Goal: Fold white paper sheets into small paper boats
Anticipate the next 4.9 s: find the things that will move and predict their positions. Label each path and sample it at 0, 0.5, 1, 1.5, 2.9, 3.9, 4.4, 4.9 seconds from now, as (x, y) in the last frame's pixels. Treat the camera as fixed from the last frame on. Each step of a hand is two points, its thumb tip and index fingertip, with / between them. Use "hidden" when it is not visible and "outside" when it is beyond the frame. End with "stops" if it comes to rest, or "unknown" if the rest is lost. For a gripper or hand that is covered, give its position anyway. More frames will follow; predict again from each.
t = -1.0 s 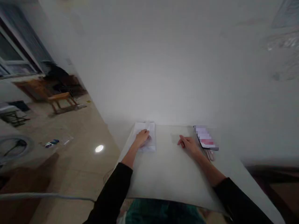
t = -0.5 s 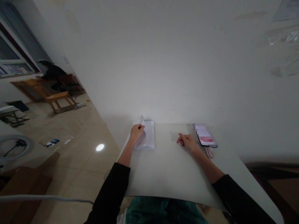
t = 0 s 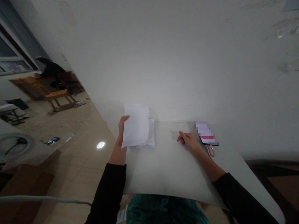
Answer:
white paper sheet: (136, 126) (163, 137) (169, 135) (171, 135) (163, 142) (170, 133) (173, 128) (172, 130)
left hand: (128, 116)/(128, 120) (154, 126)/(156, 128) (159, 124)/(157, 129) (160, 125)/(158, 130) (157, 125)/(156, 124) (162, 128)/(153, 119) (165, 138)/(166, 132) (165, 131)/(165, 135)
right hand: (179, 131)/(177, 141) (184, 130)/(172, 135) unknown

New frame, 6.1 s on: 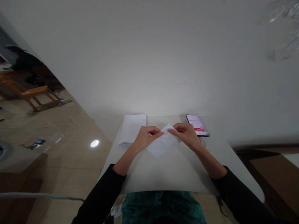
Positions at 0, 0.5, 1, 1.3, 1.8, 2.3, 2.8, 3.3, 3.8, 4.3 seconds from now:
white paper sheet: (164, 141) (168, 128) (169, 127) (169, 128) (169, 128) (167, 140) (162, 129) (160, 126) (158, 127) (163, 122)
left hand: (163, 132)/(163, 135) (154, 123)/(149, 116) (153, 123)/(150, 122) (153, 123)/(151, 123) (153, 123)/(151, 123) (159, 129)/(157, 129) (156, 125)/(152, 119) (158, 125)/(152, 117) (157, 126)/(156, 126) (159, 128)/(159, 137)
right hand: (168, 130)/(169, 131) (181, 121)/(182, 123) (183, 120)/(185, 124) (184, 120)/(185, 124) (184, 120)/(185, 123) (160, 129)/(160, 132) (163, 116)/(162, 118) (163, 114)/(161, 116) (165, 113)/(163, 114) (170, 109)/(169, 110)

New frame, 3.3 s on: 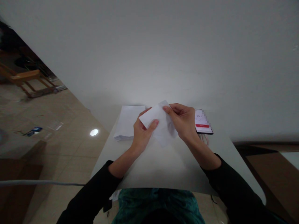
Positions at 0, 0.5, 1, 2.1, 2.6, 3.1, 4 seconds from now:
white paper sheet: (160, 121) (158, 122) (164, 116) (156, 123) (158, 120) (155, 126) (159, 122)
left hand: (158, 120)/(151, 110) (157, 120)/(156, 120) (159, 123)/(158, 133) (130, 112)/(140, 111) (154, 120)/(154, 127) (144, 113)/(146, 119) (153, 118)/(150, 128)
right hand: (165, 107)/(163, 109) (167, 106)/(164, 107) (174, 101)/(171, 103) (165, 108)/(163, 109) (169, 106)/(166, 107) (161, 112)/(159, 113) (168, 106)/(166, 107)

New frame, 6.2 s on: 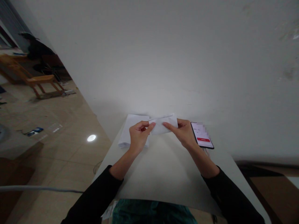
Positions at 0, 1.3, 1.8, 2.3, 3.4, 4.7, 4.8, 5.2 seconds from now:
white paper sheet: (163, 123) (164, 126) (163, 126) (162, 126) (162, 127) (164, 120) (163, 121) (157, 125)
left hand: (155, 124)/(152, 127) (154, 123)/(150, 124) (152, 122)/(149, 122) (152, 122)/(149, 121) (158, 125)/(154, 137) (164, 130)/(163, 130) (165, 130)/(164, 129) (158, 127)/(158, 135)
right hand: (164, 124)/(163, 124) (165, 123)/(167, 121) (165, 122)/(164, 122) (165, 121)/(165, 122) (165, 122)/(165, 126) (174, 116)/(176, 132) (173, 116)/(176, 131) (163, 126)/(163, 133)

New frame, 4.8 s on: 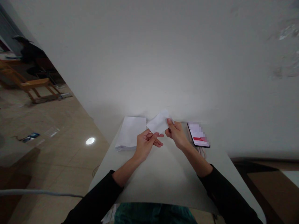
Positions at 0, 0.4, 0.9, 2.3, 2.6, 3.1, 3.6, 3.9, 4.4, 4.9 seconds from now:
white paper sheet: (158, 123) (152, 128) (159, 130) (171, 137) (171, 137) (168, 141) (171, 138) (173, 138) (168, 139) (168, 140)
left hand: (160, 132)/(159, 131) (153, 129)/(153, 137) (154, 132)/(156, 134) (164, 139)/(164, 144) (166, 139)/(164, 136) (168, 143)/(166, 148) (165, 142)/(167, 138) (166, 142)/(169, 141) (165, 141)/(164, 145) (162, 138)/(162, 145)
right hand: (168, 118)/(171, 133) (157, 128)/(159, 136) (167, 130)/(173, 140) (174, 139)/(174, 148) (175, 139)/(177, 148) (171, 142)/(173, 151) (174, 140)/(176, 148) (175, 139)/(176, 147) (172, 142)/(174, 149) (171, 143)/(171, 149)

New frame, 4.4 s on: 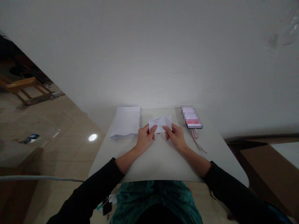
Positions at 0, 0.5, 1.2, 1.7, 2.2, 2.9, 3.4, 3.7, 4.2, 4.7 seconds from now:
white paper sheet: (160, 124) (159, 125) (158, 127) (153, 135) (152, 148) (150, 142) (157, 151) (161, 152) (157, 145) (159, 149)
left hand: (156, 126)/(157, 131) (153, 124)/(154, 131) (150, 120)/(151, 127) (147, 141)/(142, 134) (149, 150)/(143, 143) (149, 153)/(150, 152) (156, 165)/(161, 167) (157, 170)/(162, 171) (150, 160)/(159, 158) (146, 161)/(139, 147)
right hand: (164, 126)/(166, 133) (163, 127)/(164, 133) (160, 131)/(160, 137) (157, 139)/(156, 125) (156, 143)/(155, 142) (150, 150)/(156, 164) (161, 158)/(160, 174) (167, 156)/(164, 179) (173, 153)/(171, 166) (173, 159)/(170, 172)

